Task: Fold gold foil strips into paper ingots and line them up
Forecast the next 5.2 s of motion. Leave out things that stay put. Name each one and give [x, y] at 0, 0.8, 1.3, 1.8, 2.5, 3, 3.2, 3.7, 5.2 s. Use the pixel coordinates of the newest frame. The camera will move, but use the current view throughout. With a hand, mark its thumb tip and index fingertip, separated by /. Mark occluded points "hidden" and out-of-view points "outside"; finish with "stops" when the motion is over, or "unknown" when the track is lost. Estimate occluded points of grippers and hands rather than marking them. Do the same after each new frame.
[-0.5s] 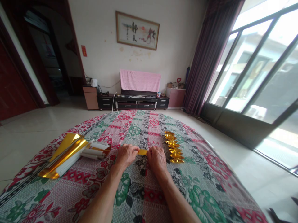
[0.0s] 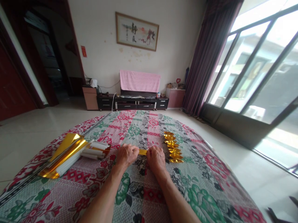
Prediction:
gold foil strip with white backing: [142, 152] [143, 152] [143, 152] [142, 153] [143, 149] [142, 146] [142, 144] [143, 146] [141, 150]
left hand: [137, 149]/[137, 152] [139, 151]/[139, 151] [139, 151]/[139, 151] [137, 151]/[138, 146] [137, 147]/[137, 149] [138, 146]/[139, 139] [138, 146]/[139, 138] [139, 146]/[139, 145] [136, 154]/[139, 153]
right hand: [150, 150]/[150, 153] [148, 151]/[150, 151] [148, 152]/[148, 149] [148, 154]/[148, 153] [150, 148]/[147, 148] [148, 148]/[147, 146] [148, 148]/[146, 147] [149, 148]/[147, 146] [147, 154]/[143, 154]

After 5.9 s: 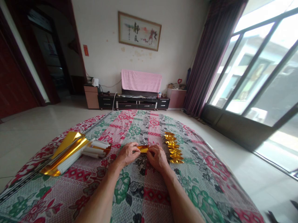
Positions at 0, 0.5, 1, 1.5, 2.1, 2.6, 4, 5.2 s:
left hand: [138, 153]/[140, 153] [139, 154]/[141, 154] [138, 152]/[138, 155] [138, 152]/[137, 156] [136, 152]/[136, 156] [136, 152]/[135, 156] [136, 153]/[135, 153] [135, 152]/[136, 144]

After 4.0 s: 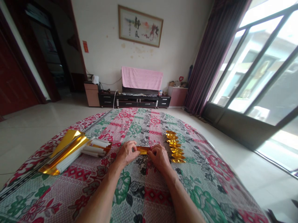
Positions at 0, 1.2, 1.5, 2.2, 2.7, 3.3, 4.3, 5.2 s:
left hand: [137, 152]/[136, 152] [136, 151]/[137, 143] [136, 151]/[137, 143] [136, 151]/[137, 143] [136, 151]/[138, 143] [135, 151]/[138, 143] [139, 151]/[138, 140] [134, 150]/[140, 147]
right hand: [150, 151]/[151, 156] [151, 151]/[151, 153] [150, 152]/[150, 154] [150, 152]/[150, 154] [156, 150]/[152, 151] [149, 152]/[151, 149] [149, 151]/[151, 149] [150, 152]/[149, 151]

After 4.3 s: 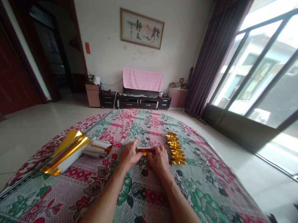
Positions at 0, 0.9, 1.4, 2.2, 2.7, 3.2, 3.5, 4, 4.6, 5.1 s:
gold foil strip with white backing: [145, 152] [144, 152] [144, 151] [142, 146] [143, 147] [147, 141] [147, 142] [144, 147] stops
left hand: [139, 152]/[138, 141] [135, 152]/[140, 148] [139, 151]/[140, 151] [140, 145]/[138, 136] [139, 146]/[140, 136] [146, 144]/[147, 143] [145, 143]/[145, 142] [145, 144]/[145, 144] [144, 145]/[143, 149] [142, 145]/[141, 149]
right hand: [150, 152]/[152, 150] [150, 153]/[150, 152] [150, 156]/[148, 150] [152, 152]/[148, 145] [148, 150]/[147, 155] [150, 147]/[147, 147] [149, 147]/[146, 146] [152, 146]/[149, 143] [153, 144]/[149, 144] [151, 145]/[150, 146]

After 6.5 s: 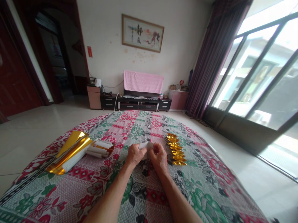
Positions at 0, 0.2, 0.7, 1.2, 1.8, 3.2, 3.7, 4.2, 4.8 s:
gold foil strip with white backing: [146, 147] [146, 147] [145, 148] [145, 148] [146, 148] [146, 153] stops
left hand: [145, 148]/[144, 152] [145, 148]/[144, 151] [146, 148]/[144, 152] [146, 148]/[146, 151] [145, 149]/[147, 147] [144, 152]/[147, 147] [145, 155]/[147, 154] [144, 154]/[146, 154] [143, 157]/[146, 155]
right hand: [151, 148]/[152, 147] [150, 148]/[150, 147] [152, 147]/[149, 147] [149, 150]/[149, 147] [148, 149]/[149, 146] [153, 148]/[150, 146] [153, 150]/[150, 148] [152, 154]/[148, 153] [151, 159]/[147, 158]

